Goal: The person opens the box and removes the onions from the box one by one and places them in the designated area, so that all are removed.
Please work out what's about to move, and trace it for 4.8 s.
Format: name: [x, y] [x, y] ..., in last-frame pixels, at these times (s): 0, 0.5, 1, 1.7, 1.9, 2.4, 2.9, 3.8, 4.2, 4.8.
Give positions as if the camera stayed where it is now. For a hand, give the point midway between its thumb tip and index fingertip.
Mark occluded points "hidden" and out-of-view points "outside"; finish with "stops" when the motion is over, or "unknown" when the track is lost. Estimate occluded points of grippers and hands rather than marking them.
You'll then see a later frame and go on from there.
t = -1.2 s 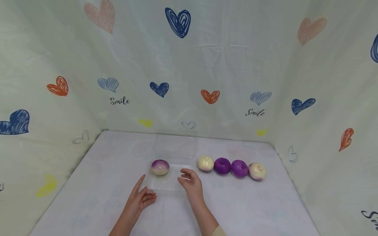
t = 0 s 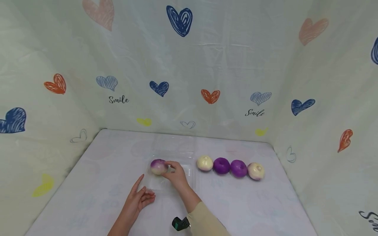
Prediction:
purple and white onion: [159, 167] [159, 167] [158, 169] [160, 172] [162, 173] [173, 168] [183, 167] [208, 165] [219, 166] [233, 169]
right hand: [160, 171] [154, 169] [153, 171] [155, 172] [158, 172] [170, 169] [183, 167] [213, 163] [225, 165] [233, 172]

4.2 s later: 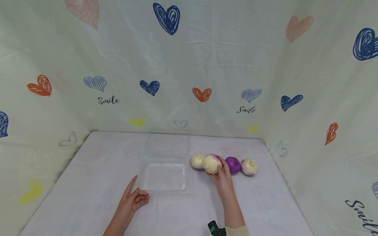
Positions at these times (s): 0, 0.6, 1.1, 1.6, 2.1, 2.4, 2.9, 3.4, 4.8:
purple and white onion: [213, 164] [226, 167] [242, 168] [250, 169] [257, 169] [261, 171] [268, 171] stops
right hand: [218, 162] [227, 169] [242, 170] [251, 171] [258, 172] [262, 173] [270, 174] stops

